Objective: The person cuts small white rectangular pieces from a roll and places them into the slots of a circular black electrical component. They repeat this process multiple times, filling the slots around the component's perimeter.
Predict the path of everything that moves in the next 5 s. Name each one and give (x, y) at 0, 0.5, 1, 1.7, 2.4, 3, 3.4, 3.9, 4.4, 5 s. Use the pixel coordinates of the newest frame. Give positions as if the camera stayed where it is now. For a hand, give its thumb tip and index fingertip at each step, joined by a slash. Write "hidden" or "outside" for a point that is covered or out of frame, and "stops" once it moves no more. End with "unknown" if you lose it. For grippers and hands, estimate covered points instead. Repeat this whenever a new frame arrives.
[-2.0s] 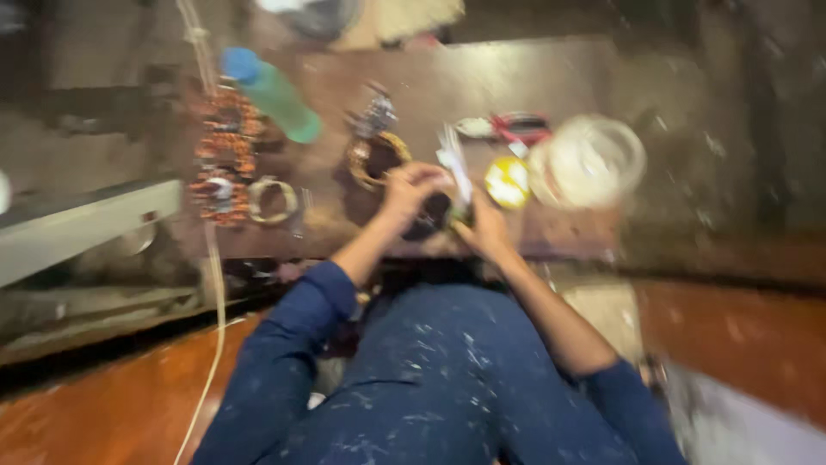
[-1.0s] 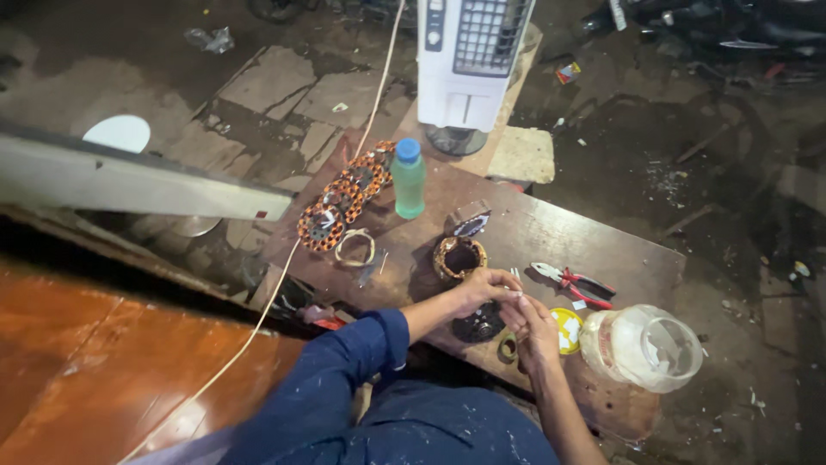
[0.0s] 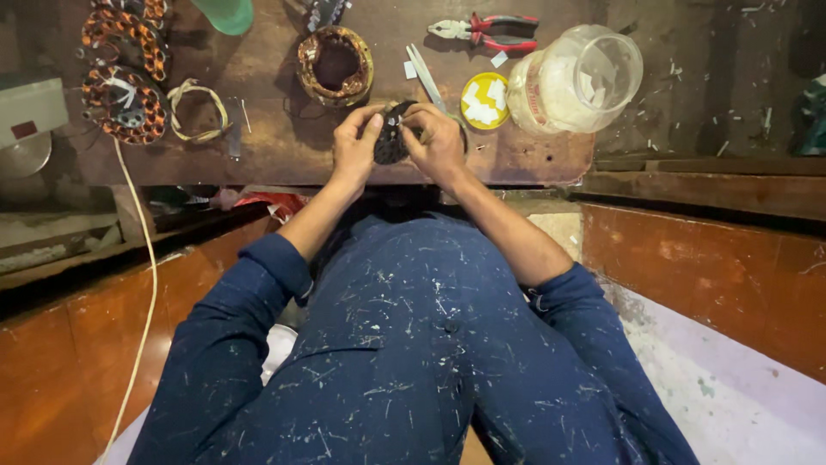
green-handled scissors: (435, 98) (435, 98) (435, 98) (435, 98) (435, 98) (440, 108) (437, 113) (429, 148) (431, 142) (435, 128)
black slotted circular stator core: (394, 133) (391, 137) (393, 136) (401, 136) (406, 154) stops
small white paper piece: hidden hidden hidden hidden (421, 109) (393, 89) (399, 84) (405, 89) (406, 95) (401, 95)
left hand: (380, 118)/(385, 110) (379, 121)/(392, 109) (380, 121)/(391, 108) (397, 124)/(389, 115) (414, 105)/(416, 76) (397, 95)/(395, 77) (396, 88)/(397, 74) (399, 92)/(400, 82) stops
right hand: (402, 130)/(407, 124) (404, 125)/(409, 122) (402, 124)/(408, 118) (462, 100)/(466, 87) (436, 118)/(431, 87) (445, 147)/(452, 123) (435, 148)/(439, 121) (408, 184)/(422, 120) (411, 186)/(425, 123) (418, 167)/(434, 115)

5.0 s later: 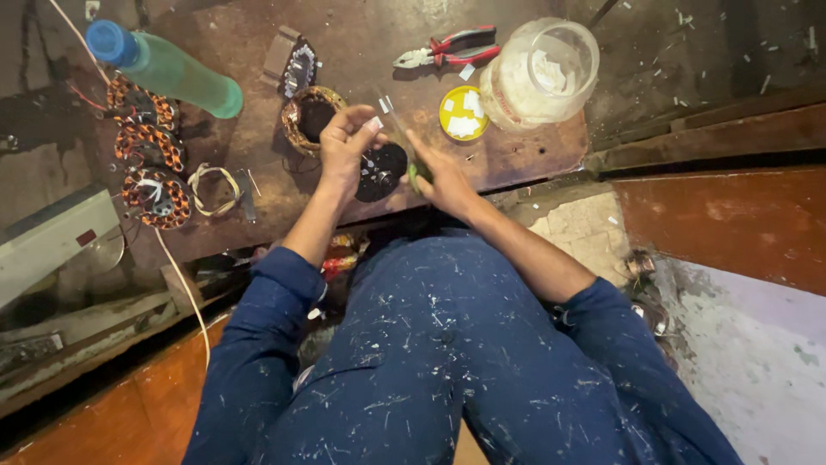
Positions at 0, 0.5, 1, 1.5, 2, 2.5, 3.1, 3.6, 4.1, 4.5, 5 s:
green-handled scissors: (407, 146) (406, 158) (409, 160) (414, 164) (427, 122) stops
small white paper piece: (374, 124) (380, 123) (382, 129) (383, 132) (371, 121) (381, 151) (392, 148) (384, 150) (381, 149) hidden hidden
left hand: (375, 126)/(373, 114) (375, 126)/(376, 116) (376, 130)/(379, 123) (380, 136)/(380, 129) (369, 128)/(367, 111) (379, 145)/(387, 127) (385, 150)/(392, 148) (368, 143)/(378, 145) stops
right hand: (409, 185)/(411, 134) (403, 201)/(402, 138) (400, 202)/(404, 139) (406, 203)/(406, 145) (428, 164)/(425, 143) (388, 172)/(384, 156) (402, 157)/(404, 150) (387, 155)/(391, 150) (385, 150)/(391, 147) (386, 152)/(392, 149) (387, 158)/(391, 145)

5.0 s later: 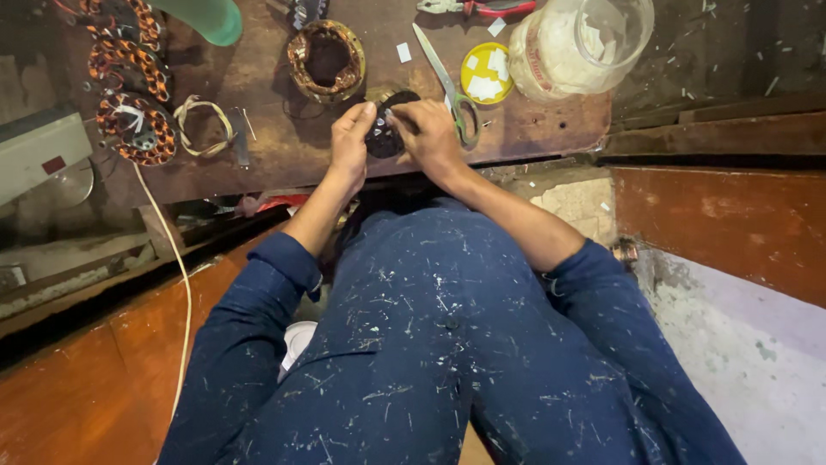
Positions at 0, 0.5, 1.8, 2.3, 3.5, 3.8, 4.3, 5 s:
green-handled scissors: (448, 85) (448, 85) (426, 106) (415, 128) (435, 77) stops
small white paper piece: hidden hidden (385, 78) (391, 85) (396, 96) (395, 98) (402, 115) (381, 115)
left hand: (370, 107)/(383, 109) (381, 113)/(377, 104) (384, 84)/(382, 71) (385, 90)/(385, 79) (389, 92)/(390, 82) (390, 95)/(392, 86) (380, 101)/(382, 94) (369, 109)/(383, 101)
right hand: (388, 123)/(394, 109) (427, 95)/(430, 81) (422, 150)/(433, 100) (406, 176)/(411, 108) (411, 125)/(416, 94) (398, 117)/(400, 102) (403, 118)/(410, 115) (388, 110)/(394, 108)

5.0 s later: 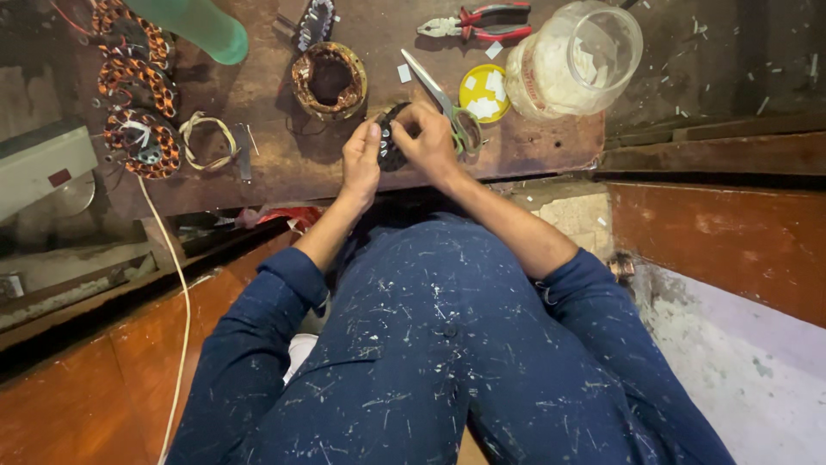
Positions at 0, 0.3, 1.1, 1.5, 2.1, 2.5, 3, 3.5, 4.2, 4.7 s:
green-handled scissors: (441, 101) (441, 101) (441, 101) (441, 101) (438, 107) (431, 142) (420, 146) (443, 115) (429, 98) (429, 98)
small white paper piece: hidden hidden (492, 80) (414, 121) (391, 103) (394, 106) (396, 109) (396, 114) (401, 117) (387, 136)
left hand: (375, 126)/(389, 118) (375, 127)/(388, 117) (387, 133)/(377, 124) (406, 127)/(402, 98) (388, 109)/(387, 95) (392, 111)/(391, 98) (391, 115)/(391, 105) (392, 119)/(390, 108) (394, 128)/(394, 112) (374, 131)/(381, 121)
right hand: (394, 127)/(400, 125) (393, 137)/(396, 124) (479, 112)/(475, 98) (443, 137)/(421, 113) (447, 139)/(452, 110) (417, 192)/(418, 142) (409, 194)/(415, 127) (441, 154)/(443, 120) (411, 117)/(410, 116) (393, 142)/(398, 135)

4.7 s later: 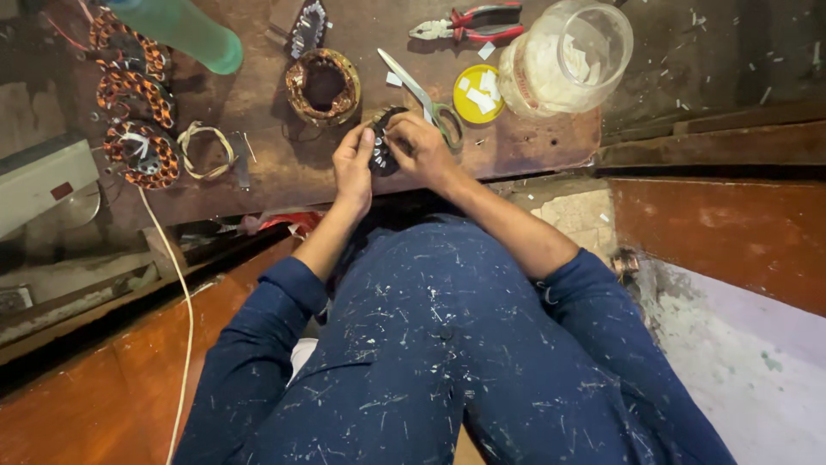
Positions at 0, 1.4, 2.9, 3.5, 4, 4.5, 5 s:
black slotted circular stator core: (386, 143) (392, 137) (387, 145) (388, 144) (389, 149) (399, 159) (402, 164)
left hand: (370, 132)/(377, 123) (369, 132)/(378, 125) (370, 144)/(374, 141) (364, 146)/(379, 161) (368, 151)/(372, 157) (393, 175)/(383, 143) (399, 177)/(395, 153)
right hand: (388, 142)/(393, 136) (409, 127)/(414, 106) (442, 126)/(451, 126) (443, 155)/(450, 155) (463, 131)/(468, 122) (472, 132)/(474, 125) (479, 130)/(481, 124)

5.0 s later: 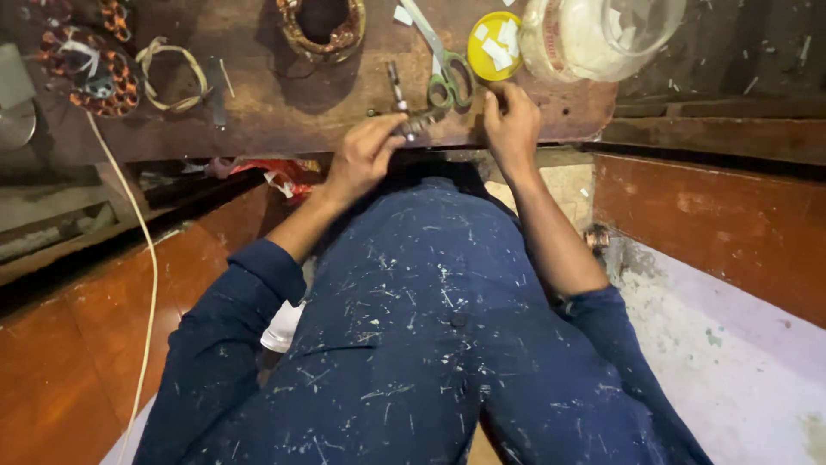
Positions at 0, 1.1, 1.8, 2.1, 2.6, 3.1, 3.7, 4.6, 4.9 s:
green-handled scissors: (438, 52) (438, 52) (428, 56) (426, 99) (422, 116) (421, 114) (451, 55) stops
black slotted circular stator core: (409, 127) (394, 125) (394, 125) (394, 125) (394, 125) (394, 125) (394, 125) (394, 125) (394, 103)
small white paper piece: hidden (414, 84) (390, 59) (388, 54) (399, 61) (399, 68) (416, 80) (414, 86) (414, 88)
left hand: (401, 139)/(399, 110) (415, 93)/(413, 66) (388, 66)/(390, 50) (388, 61)/(389, 45) (392, 71)/(392, 57) (394, 75)/(394, 63) (410, 93)/(411, 85) (406, 91)/(406, 74) (370, 82)/(383, 82)
right hand: (491, 94)/(494, 87) (434, 88)/(428, 76) (432, 96)/(447, 85) (426, 136)/(421, 89) (403, 167)/(418, 84) (408, 164)/(422, 86) (429, 94)/(415, 79) (435, 79)/(436, 79) (417, 100)/(424, 96)

